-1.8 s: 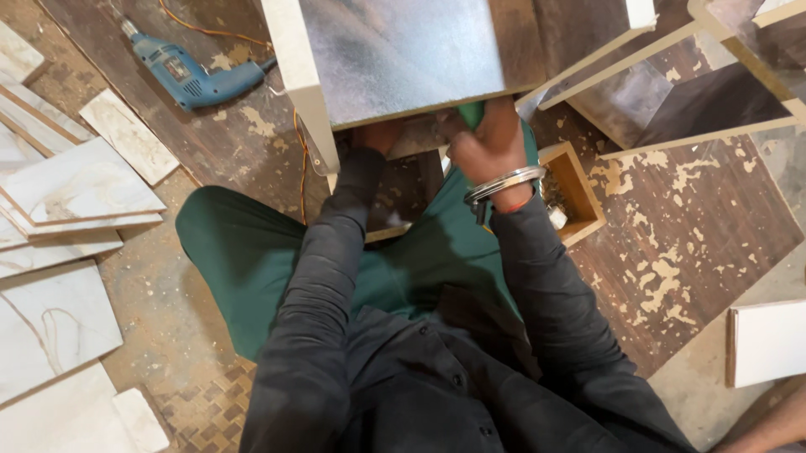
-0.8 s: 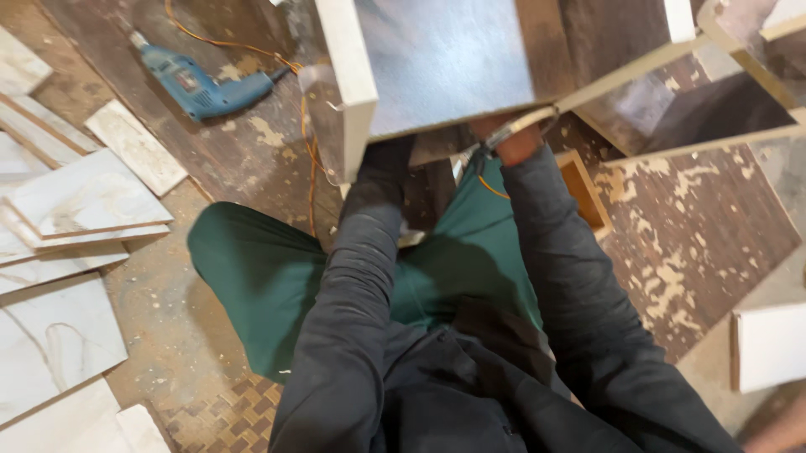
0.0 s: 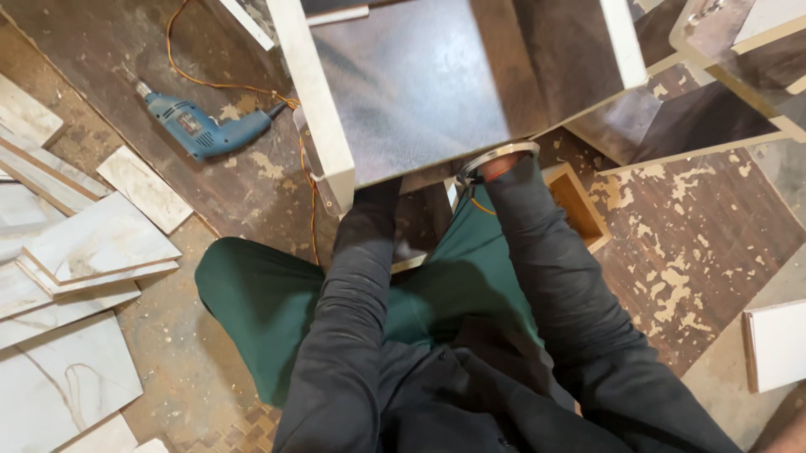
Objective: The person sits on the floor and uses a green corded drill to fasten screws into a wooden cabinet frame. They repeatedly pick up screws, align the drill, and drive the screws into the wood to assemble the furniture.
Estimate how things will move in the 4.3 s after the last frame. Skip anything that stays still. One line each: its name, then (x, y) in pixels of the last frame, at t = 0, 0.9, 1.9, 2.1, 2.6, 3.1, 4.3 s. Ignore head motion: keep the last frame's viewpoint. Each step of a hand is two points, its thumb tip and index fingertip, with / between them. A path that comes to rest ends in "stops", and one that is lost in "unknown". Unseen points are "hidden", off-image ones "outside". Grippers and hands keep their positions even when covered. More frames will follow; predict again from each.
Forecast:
green corded drill: hidden hidden (459, 183) (489, 199) (496, 239) (504, 236) (490, 240)
brown wooden cabinet frame with white edges: (441, 107) (422, 99) (419, 88) (435, 74) stops
left hand: (394, 101)/(391, 93) (379, 160)/(377, 151) (377, 133)/(373, 121) (386, 161)/(384, 149) (391, 193)/(396, 185) (394, 190)/(400, 181) (385, 186)/(394, 191)
right hand: (431, 90)/(452, 36) (448, 137)/(464, 99) (453, 199)/(483, 154) (489, 238)/(527, 184) (507, 275)/(523, 221) (515, 269)/(530, 217) (503, 272)/(516, 221)

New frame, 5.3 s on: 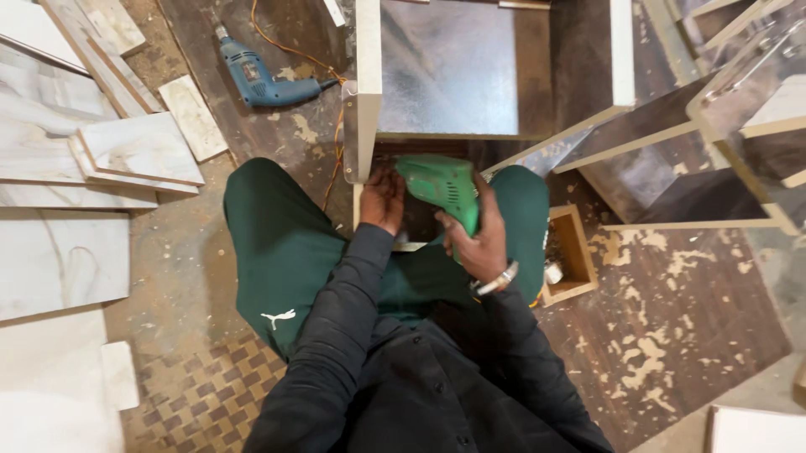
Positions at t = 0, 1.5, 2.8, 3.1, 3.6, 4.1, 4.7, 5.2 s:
green corded drill: (441, 186) (412, 173) (502, 246) (497, 249) (483, 239) (477, 229) (468, 211) (472, 207)
small metal screw: hidden hidden hidden hidden (412, 188) (404, 183) (391, 167) (404, 160)
left hand: (388, 165)/(386, 151) (354, 107)/(355, 82) (414, 196)/(423, 205) (412, 196)/(424, 196) (405, 181)/(419, 188) (397, 175)/(409, 176) (384, 155)/(396, 157) (396, 152)/(412, 146)
right hand: (447, 219)/(473, 170) (423, 182)/(435, 164) (497, 279)/(509, 250) (492, 281)/(500, 253) (480, 274)/(497, 234) (479, 261)/(488, 225) (471, 242)/(485, 195) (475, 238)/(494, 195)

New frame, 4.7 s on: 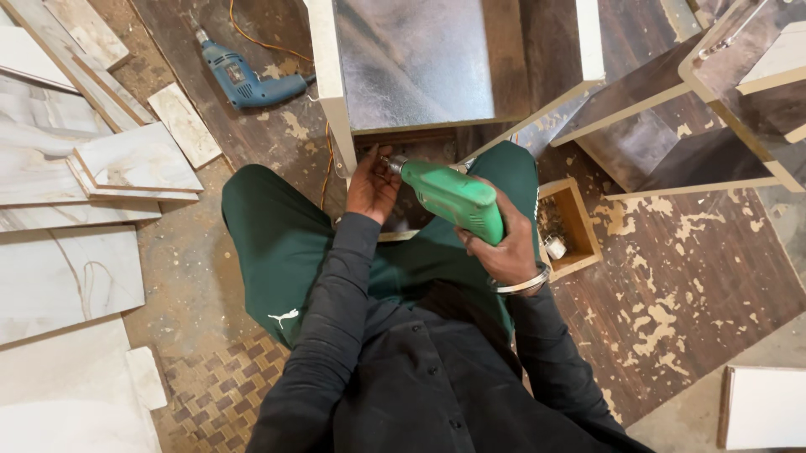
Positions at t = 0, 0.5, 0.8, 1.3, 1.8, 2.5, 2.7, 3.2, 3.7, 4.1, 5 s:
green corded drill: (456, 198) (460, 194) (434, 142) hidden hidden hidden hidden hidden (473, 198) (495, 218) (483, 214)
brown wooden cabinet frame with white edges: (443, 70) (443, 70) (443, 70) (443, 70) (443, 70) (443, 43) (444, 43) (443, 53) (437, 70) stops
left hand: (372, 146)/(384, 147) (383, 142)/(399, 134) (359, 99)/(370, 89) (382, 77)/(376, 56) (405, 116)/(386, 94) (329, 50)/(343, 47) (326, 53)/(341, 49) (318, 72)/(333, 71) (374, 184)/(389, 191) (381, 167)/(389, 164) (404, 152)/(410, 156)
right hand: (462, 229)/(472, 180) (466, 224)/(481, 179) (432, 159)/(448, 117) (412, 94)/(416, 66) (421, 75)/(423, 42) (430, 83)/(428, 48) (432, 85)/(429, 49) (427, 94)/(423, 51) (473, 229)/(483, 185) (491, 252)/(504, 214) (484, 247)/(506, 193)

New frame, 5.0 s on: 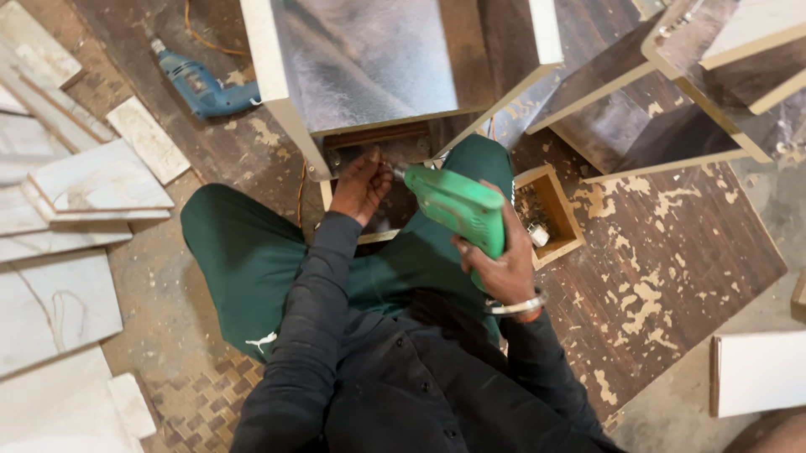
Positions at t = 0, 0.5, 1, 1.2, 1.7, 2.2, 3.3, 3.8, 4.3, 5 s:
green corded drill: (460, 208) (438, 145) hidden hidden hidden hidden hidden hidden hidden (587, 261)
left hand: (376, 150)/(383, 154) (387, 83)/(392, 79) (371, 55)/(377, 50) (370, 51)/(377, 46) (363, 43)/(371, 37) (361, 56)/(367, 50) (357, 90)/(350, 79) (357, 90)/(347, 77) (377, 84)/(365, 67) (337, 170)/(309, 157)
right hand: (463, 242)/(481, 184) (425, 169)/(466, 115) (418, 126)/(414, 101) (403, 97)/(403, 65) (389, 79)/(399, 33) (400, 88)/(410, 45) (414, 118)/(423, 85) (410, 124)/(417, 90) (401, 133)/(400, 98) (584, 273)/(578, 265)

